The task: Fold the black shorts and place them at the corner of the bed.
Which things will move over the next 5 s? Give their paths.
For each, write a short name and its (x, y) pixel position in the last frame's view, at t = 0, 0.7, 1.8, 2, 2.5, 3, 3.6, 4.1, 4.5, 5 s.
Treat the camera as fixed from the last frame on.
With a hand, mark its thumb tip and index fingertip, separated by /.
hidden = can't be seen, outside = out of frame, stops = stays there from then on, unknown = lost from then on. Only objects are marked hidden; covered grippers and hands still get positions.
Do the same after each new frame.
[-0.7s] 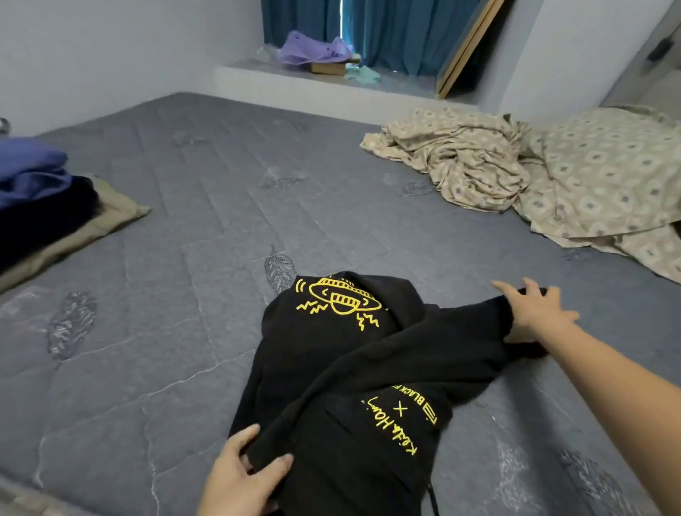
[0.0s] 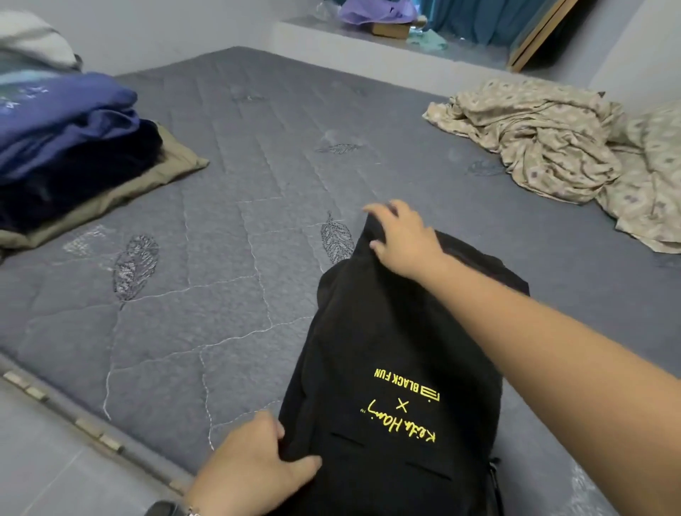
black shorts with yellow print: (399, 372) (441, 440) hidden hidden hidden outside (540, 307) (484, 321) (482, 319) (478, 309)
left hand: (328, 449)/(289, 434) (343, 513)/(360, 436) unknown
right hand: (374, 244)/(367, 210) outside/(410, 484) unknown

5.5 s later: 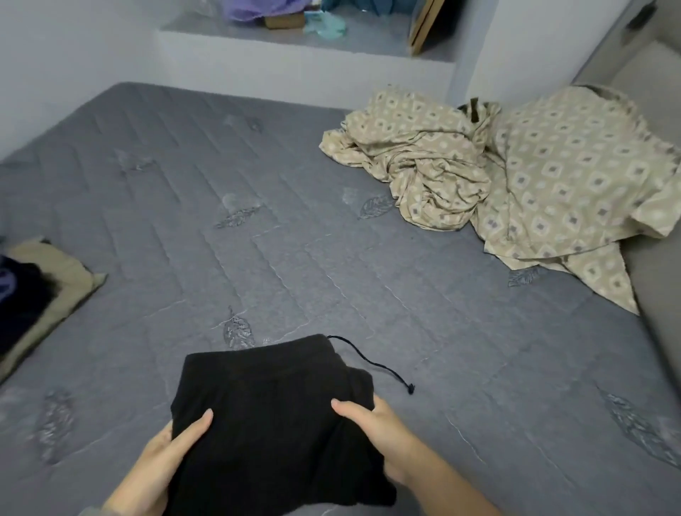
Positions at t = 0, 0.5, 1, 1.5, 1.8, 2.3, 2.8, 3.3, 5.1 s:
black shorts with yellow print: (277, 426) hidden hidden outside outside outside outside outside outside
right hand: (329, 403)/(331, 394) outside unknown

